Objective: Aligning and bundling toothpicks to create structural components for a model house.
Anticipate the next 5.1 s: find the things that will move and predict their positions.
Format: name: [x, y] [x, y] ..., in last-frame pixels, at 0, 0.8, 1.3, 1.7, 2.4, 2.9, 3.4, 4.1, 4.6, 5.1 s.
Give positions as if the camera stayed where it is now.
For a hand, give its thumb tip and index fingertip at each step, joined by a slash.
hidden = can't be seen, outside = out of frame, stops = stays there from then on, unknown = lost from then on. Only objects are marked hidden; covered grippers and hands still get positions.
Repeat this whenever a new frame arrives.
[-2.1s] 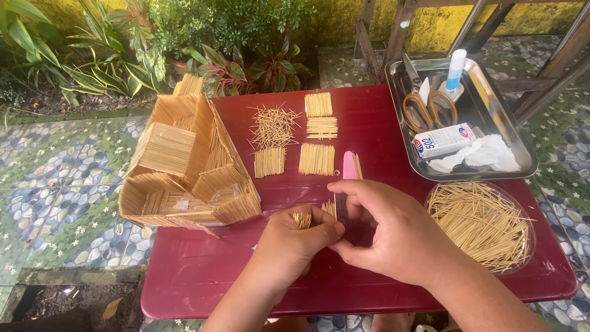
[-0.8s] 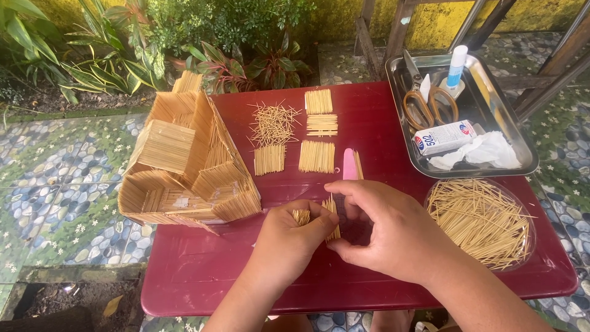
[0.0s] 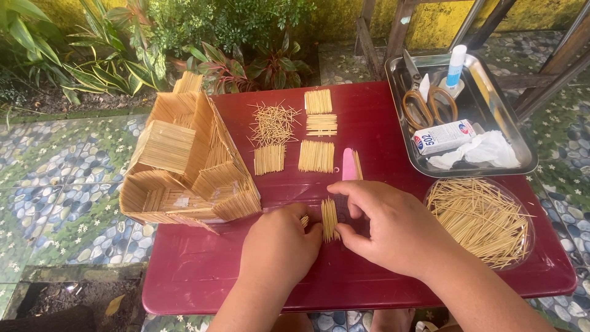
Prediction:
bundle of toothpicks: [304, 221] [297, 216] [289, 214] [296, 212] [321, 232] [325, 236] [326, 238] [327, 239] [329, 239] [323, 235]
left hand: [319, 226]/[319, 224] [320, 221]/[327, 221] [299, 182]/[295, 209] [334, 219]/[301, 226] [340, 249]/[316, 252] [335, 255]/[321, 259] [333, 258]/[323, 261] [329, 259]/[321, 262] [333, 259]/[322, 264] [335, 251]/[314, 255]
right hand: [344, 228]/[332, 192] [350, 220]/[334, 191] [337, 223]/[332, 205] [336, 230]/[323, 201] [340, 234]/[338, 235] [341, 238]/[345, 243] [344, 237]/[346, 242] [345, 239]/[350, 244] [351, 238]/[355, 242] [337, 229]/[340, 234]

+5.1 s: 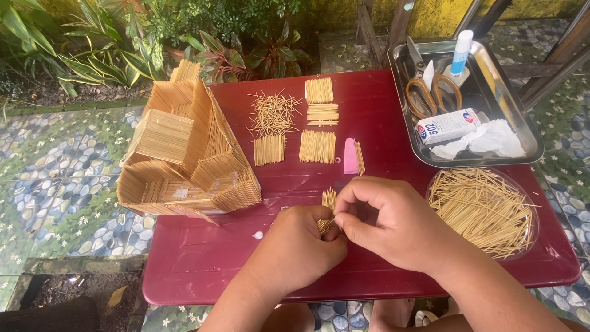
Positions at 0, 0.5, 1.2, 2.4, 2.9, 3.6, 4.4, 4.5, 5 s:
bundle of toothpicks: [324, 225] [296, 205] [291, 200] [289, 201] [287, 199] [294, 204] stops
single toothpick: [330, 222] [352, 216] [330, 197] [332, 198] hidden hidden hidden hidden hidden
left hand: [336, 241]/[314, 246] [341, 213]/[321, 222] [333, 201]/[322, 206] [332, 204]/[323, 212] [333, 202]/[324, 209] [337, 209]/[331, 217] [338, 217]/[335, 220] [337, 214]/[333, 221] [335, 213]/[332, 218]
right hand: [337, 219]/[340, 224] [370, 195]/[373, 208] [331, 237]/[331, 173] [329, 242]/[336, 180] [331, 241]/[342, 203] [332, 242]/[330, 184] stops

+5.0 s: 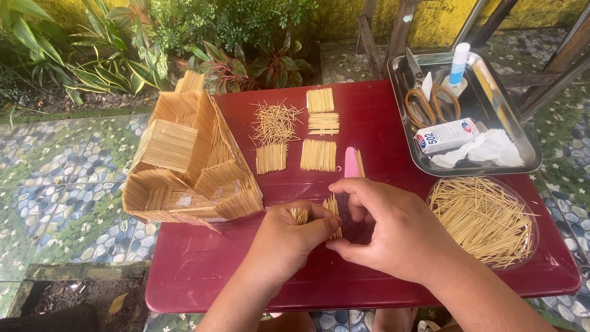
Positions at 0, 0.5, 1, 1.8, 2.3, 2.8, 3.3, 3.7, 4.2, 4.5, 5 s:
bundle of toothpicks: [300, 215] [300, 215] [297, 213] [296, 212] [296, 211] [298, 212] [296, 211] [295, 211] [296, 212] [287, 205] [292, 207]
single toothpick: hidden hidden hidden hidden hidden [333, 227] [336, 231] [338, 231] [340, 219] [340, 192] [310, 133]
left hand: [336, 222]/[333, 227] [337, 224]/[338, 227] [336, 218]/[333, 223] [335, 219]/[332, 223] [332, 212]/[330, 222] [331, 215]/[331, 224] [329, 219]/[330, 225] [328, 219]/[329, 226] [330, 221]/[326, 228] [321, 201]/[301, 217] [325, 202]/[325, 207]
right hand: [335, 248]/[335, 193] [337, 247]/[335, 192] [336, 250]/[334, 193] [332, 252]/[331, 199] [333, 252]/[332, 201] [336, 252]/[336, 209] [341, 252]/[336, 209] [349, 250]/[340, 216] [350, 222]/[352, 227] [348, 202]/[353, 207] [316, 144]/[312, 134]

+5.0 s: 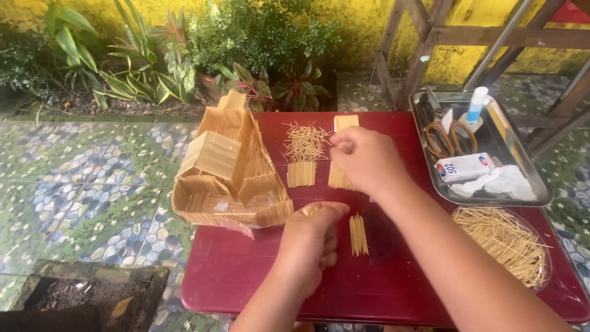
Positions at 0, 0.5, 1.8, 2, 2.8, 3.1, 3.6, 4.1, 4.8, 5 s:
bundle of toothpicks: [309, 211] [308, 213] [315, 220] [317, 221] [318, 222] [318, 222] [316, 221] [300, 214] [299, 235] [297, 232]
left hand: [341, 208]/[342, 213] [335, 222]/[346, 217] [346, 237]/[332, 237] [346, 239]/[332, 240] [350, 240]/[338, 238] [349, 241]/[334, 238] [345, 239]/[329, 234] [331, 217]/[338, 201] [313, 209]/[320, 191] [311, 204]/[316, 189]
right hand: [334, 151]/[329, 141] [366, 243]/[360, 198] [333, 269]/[325, 213] [333, 266]/[329, 213] [336, 267]/[330, 216] [336, 264]/[331, 216] [338, 264]/[329, 216] [334, 254]/[338, 211] [329, 252]/[332, 262] [332, 254]/[331, 261]

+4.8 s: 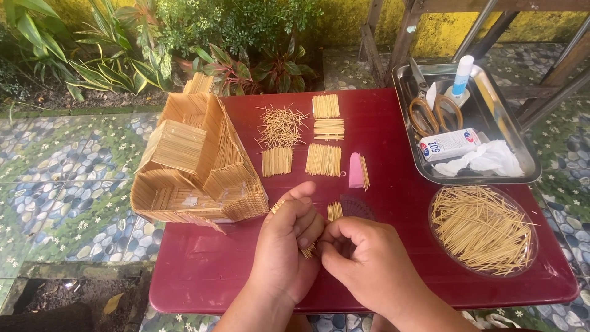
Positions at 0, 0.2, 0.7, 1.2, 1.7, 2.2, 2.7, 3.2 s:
bundle of toothpicks: [293, 231] [291, 228] [293, 231] [281, 225] [279, 226] [274, 224] [281, 224] [283, 225]
single toothpick: hidden hidden hidden [313, 238] [312, 241] [346, 224] [320, 257] [315, 258]
left hand: [307, 204]/[314, 186] [305, 199]/[310, 184] [307, 204]/[311, 187] [294, 198]/[295, 180] [292, 197]/[294, 180] [285, 195]/[284, 176] [297, 196]/[298, 181] [301, 202]/[304, 184]
right hand: [323, 247]/[326, 257] [326, 249]/[325, 256] [325, 248]/[328, 257] [328, 251]/[328, 260] [322, 244]/[327, 260] [379, 236]/[379, 253] [343, 257]/[351, 270] [337, 258]/[345, 270]

